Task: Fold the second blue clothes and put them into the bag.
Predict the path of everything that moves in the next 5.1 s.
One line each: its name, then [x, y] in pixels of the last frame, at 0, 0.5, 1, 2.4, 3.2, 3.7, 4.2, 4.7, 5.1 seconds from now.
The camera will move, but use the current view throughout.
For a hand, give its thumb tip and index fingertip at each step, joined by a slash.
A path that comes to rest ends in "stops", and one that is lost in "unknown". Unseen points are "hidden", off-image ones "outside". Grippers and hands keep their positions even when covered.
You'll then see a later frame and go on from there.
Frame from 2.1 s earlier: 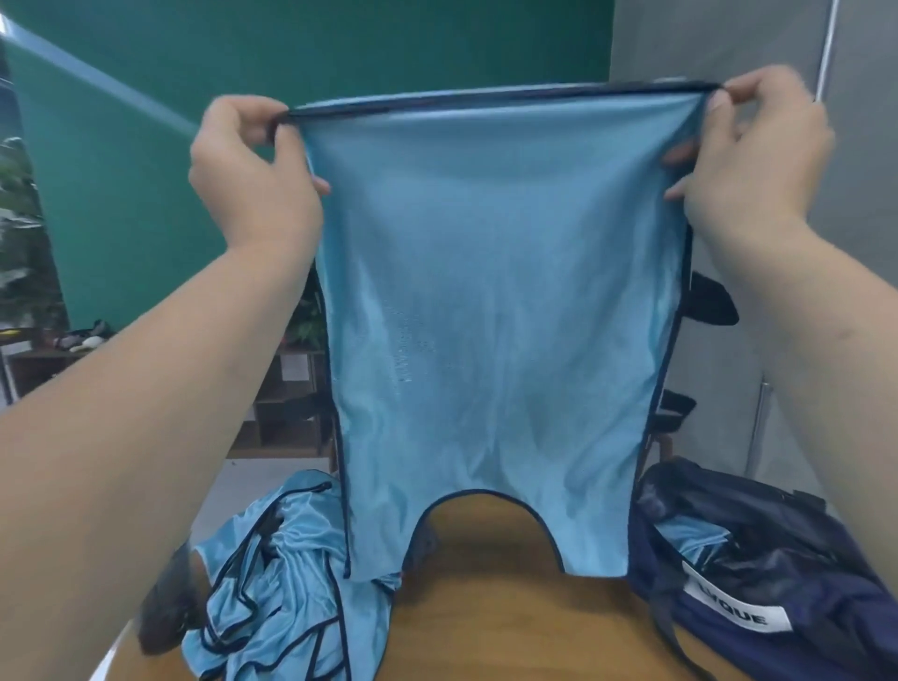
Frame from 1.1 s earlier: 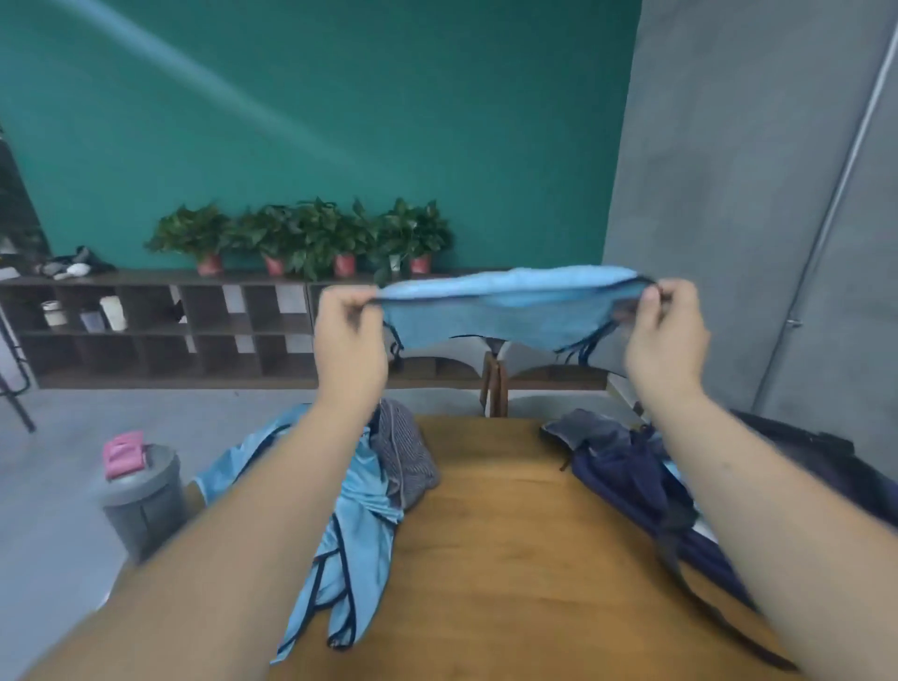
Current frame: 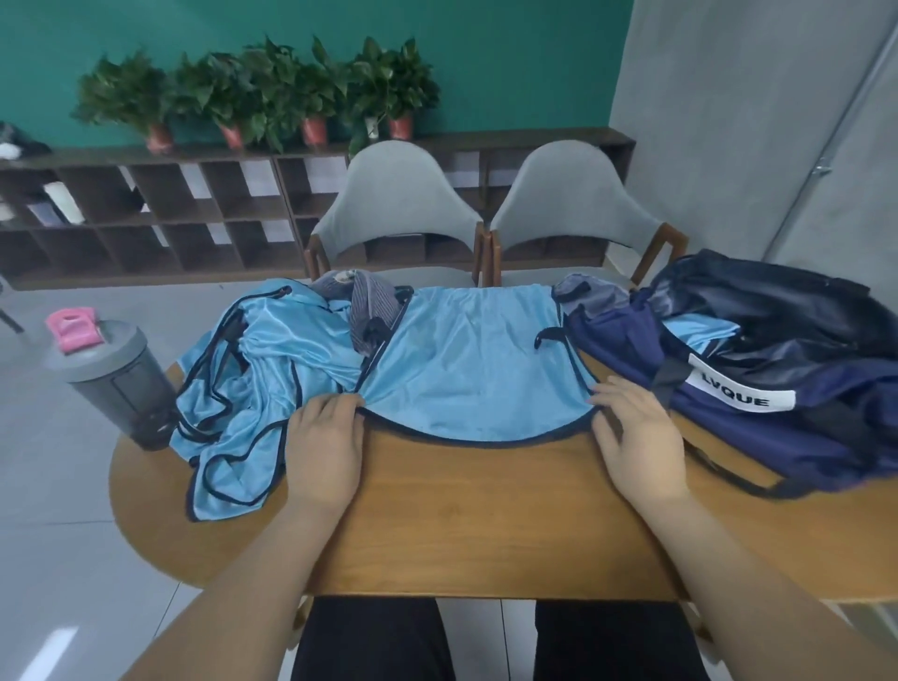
light blue sports vest with dark trim: [477, 358] [476, 368] [499, 452] [507, 468] [493, 530] [497, 532] [515, 533] [505, 530] [531, 528]
left hand: [350, 416]/[355, 410] [333, 421]/[333, 421] [324, 460]/[308, 508] [392, 410]/[390, 408] [435, 428]/[419, 394] [445, 425]/[430, 387] [460, 410]/[443, 375] [442, 396]/[434, 380] [419, 441]/[408, 425]
right hand: [603, 417]/[596, 401] [637, 420]/[640, 432] [692, 445]/[698, 460] [613, 399]/[609, 396] [458, 433]/[451, 403] [492, 422]/[479, 405] [545, 400]/[561, 372] [550, 400]/[549, 381] [607, 456]/[612, 435]

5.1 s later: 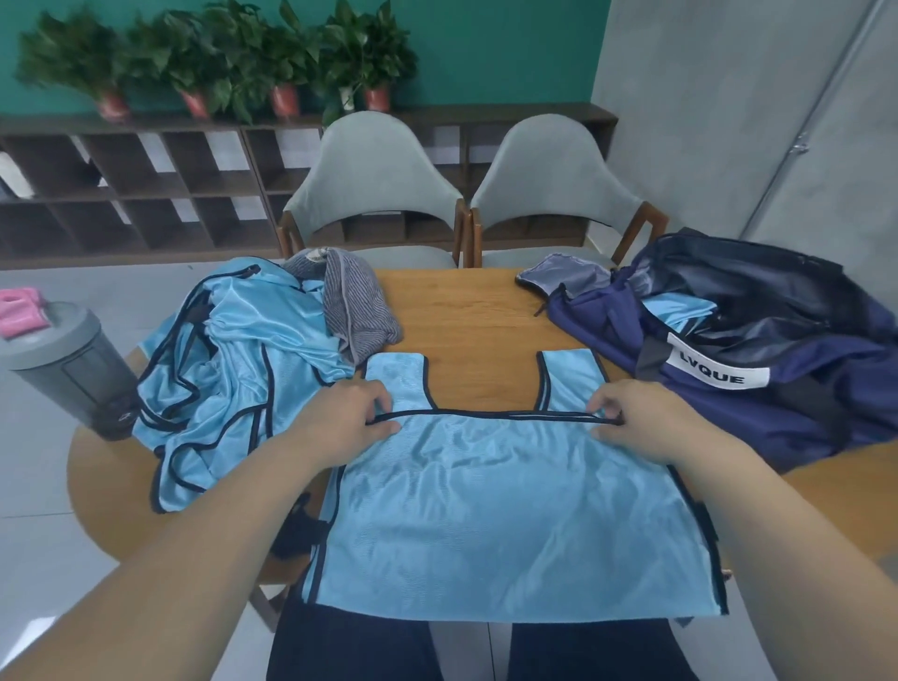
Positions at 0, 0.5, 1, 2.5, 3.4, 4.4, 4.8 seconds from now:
light blue sports vest with dark trim: [512, 508] [510, 508] [502, 498] [483, 442] [485, 451] stops
left hand: [399, 425]/[388, 408] [387, 422]/[381, 411] [366, 408]/[354, 393] [452, 401]/[430, 368] [432, 450]/[404, 405] [533, 453]/[524, 408] [606, 481]/[592, 426]
right hand: [588, 436]/[593, 415] [605, 419]/[607, 408] [611, 414]/[616, 402] [498, 396]/[507, 369] [518, 434]/[533, 399] [591, 450]/[574, 413] [655, 458]/[655, 433]

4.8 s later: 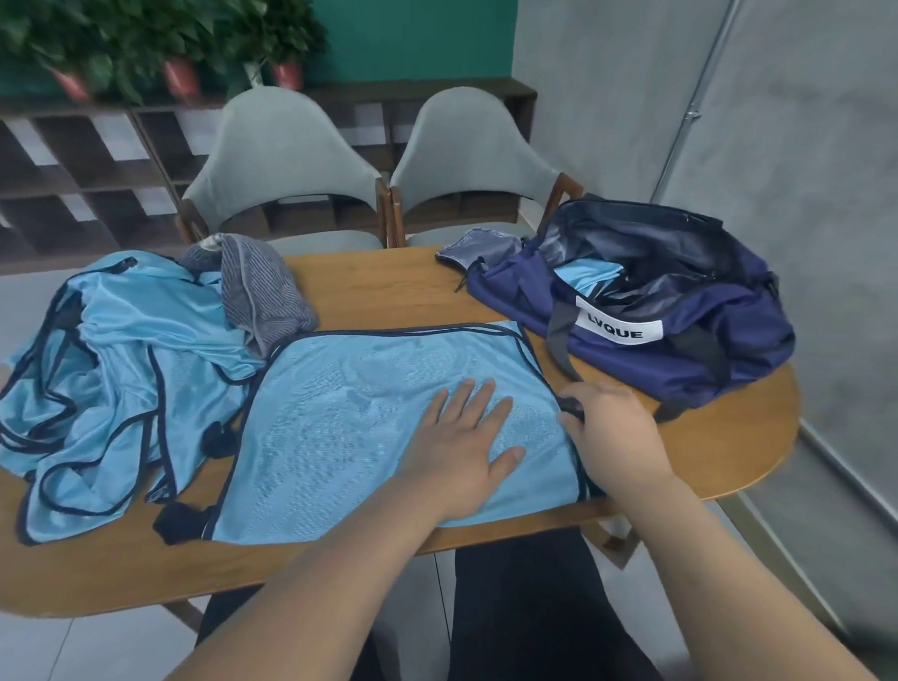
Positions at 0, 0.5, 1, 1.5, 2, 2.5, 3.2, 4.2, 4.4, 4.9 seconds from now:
light blue sports vest with dark trim: [400, 433] [394, 432] [393, 435] [402, 437] [348, 437] [358, 469] [404, 433] [430, 424] [429, 425] [419, 412]
left hand: [519, 445]/[506, 393] [565, 523]/[550, 443] [575, 530]/[550, 488] [575, 483]/[562, 482] [425, 427]/[414, 437] [238, 504]/[242, 513] [287, 412]/[289, 394] [344, 402]/[349, 393] [401, 434]/[390, 398] [372, 407]/[370, 367]
right hand: [566, 416]/[566, 393] [513, 366]/[504, 351] [531, 348]/[519, 334] [534, 325]/[532, 307] [466, 283]/[467, 270] [333, 341]/[339, 337] [438, 365]/[427, 351] [430, 372]/[439, 375] [445, 375]/[436, 359] [469, 354]/[473, 326]

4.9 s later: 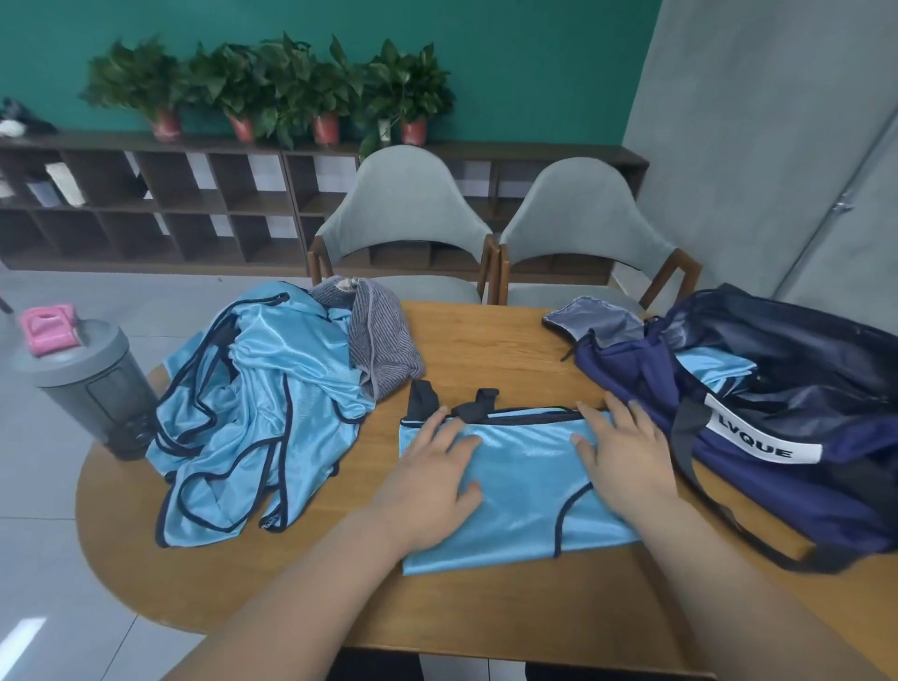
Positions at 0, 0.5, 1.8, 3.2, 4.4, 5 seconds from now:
light blue sports vest with dark trim: [522, 489] [514, 486] [506, 488] [494, 485] [505, 490] [461, 501]
left hand: [479, 476]/[478, 431] [495, 477]/[480, 423] [491, 515]/[473, 435] [652, 607]/[633, 572] [635, 537]/[639, 522] [416, 501]/[417, 490]
right hand: [579, 435]/[584, 404] [526, 453]/[514, 419] [538, 484]/[547, 437] [591, 450]/[596, 433] [601, 433]/[611, 414] [442, 393]/[443, 377]

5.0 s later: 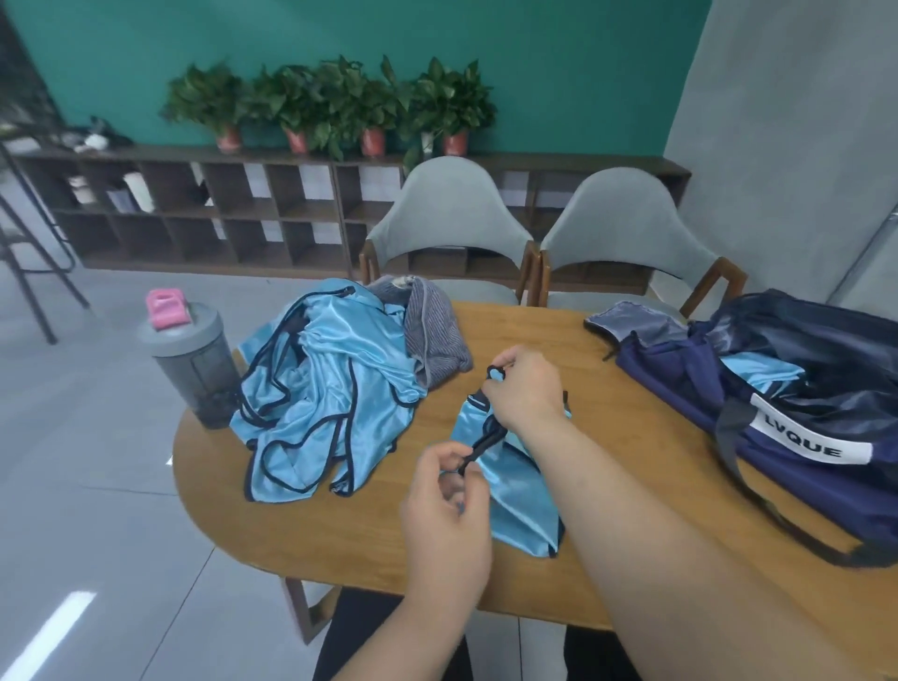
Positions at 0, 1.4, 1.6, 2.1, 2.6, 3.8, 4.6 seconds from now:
light blue sports vest with dark trim: [512, 475] [513, 456] [518, 462] [530, 477] [529, 476] [530, 461] [529, 467]
left hand: [474, 470]/[477, 457] [470, 500]/[472, 482] [483, 518]/[484, 504] [515, 452]/[524, 433] [508, 456]/[512, 441] [513, 555]/[505, 500] [502, 540]/[501, 520]
right hand: [492, 380]/[494, 365] [575, 528]/[568, 503] [580, 536]/[573, 514] [554, 384]/[533, 368] [532, 369]/[533, 371] [505, 532]/[501, 522] [541, 538]/[537, 528]

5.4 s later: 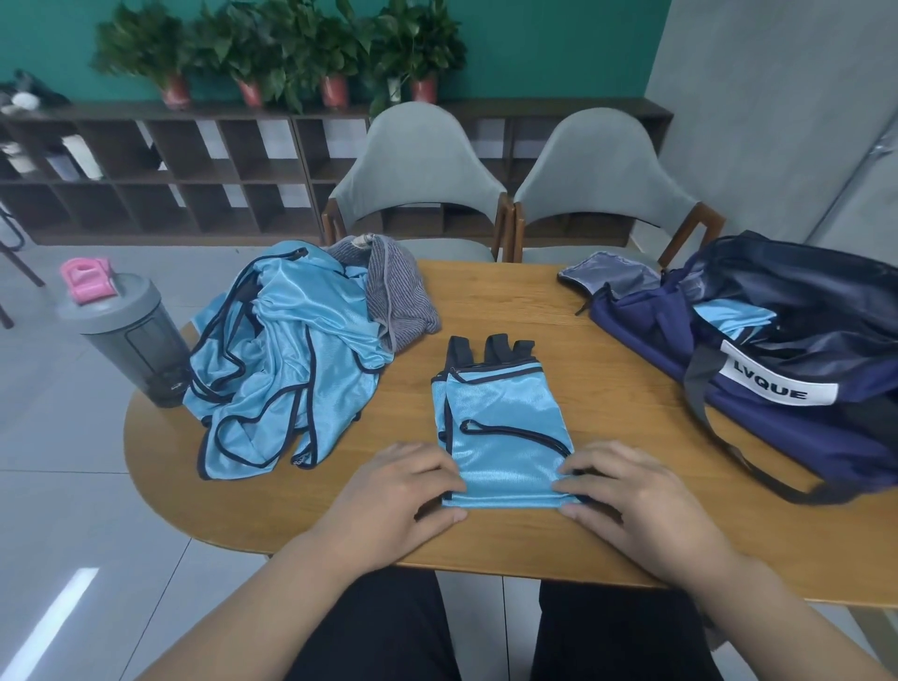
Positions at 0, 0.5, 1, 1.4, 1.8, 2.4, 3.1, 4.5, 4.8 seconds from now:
light blue sports vest with dark trim: [502, 435] [503, 424] [501, 396] [492, 410] [507, 408] [492, 404] [492, 404] [519, 416] [559, 408]
left hand: [466, 511]/[466, 489] [458, 457]/[460, 456] [464, 358]/[463, 359] [456, 372]/[456, 382] [495, 393]/[499, 378] [489, 415]/[478, 371] [480, 396]/[464, 355] [520, 392]/[506, 392] [556, 382]/[542, 371]
right hand: [565, 507]/[557, 490] [579, 446]/[561, 436] [542, 342]/[538, 351] [522, 370]/[527, 382] [525, 380]/[525, 380] [501, 410]/[509, 371] [507, 394]/[521, 360] [547, 389]/[555, 419] [587, 374]/[605, 373]

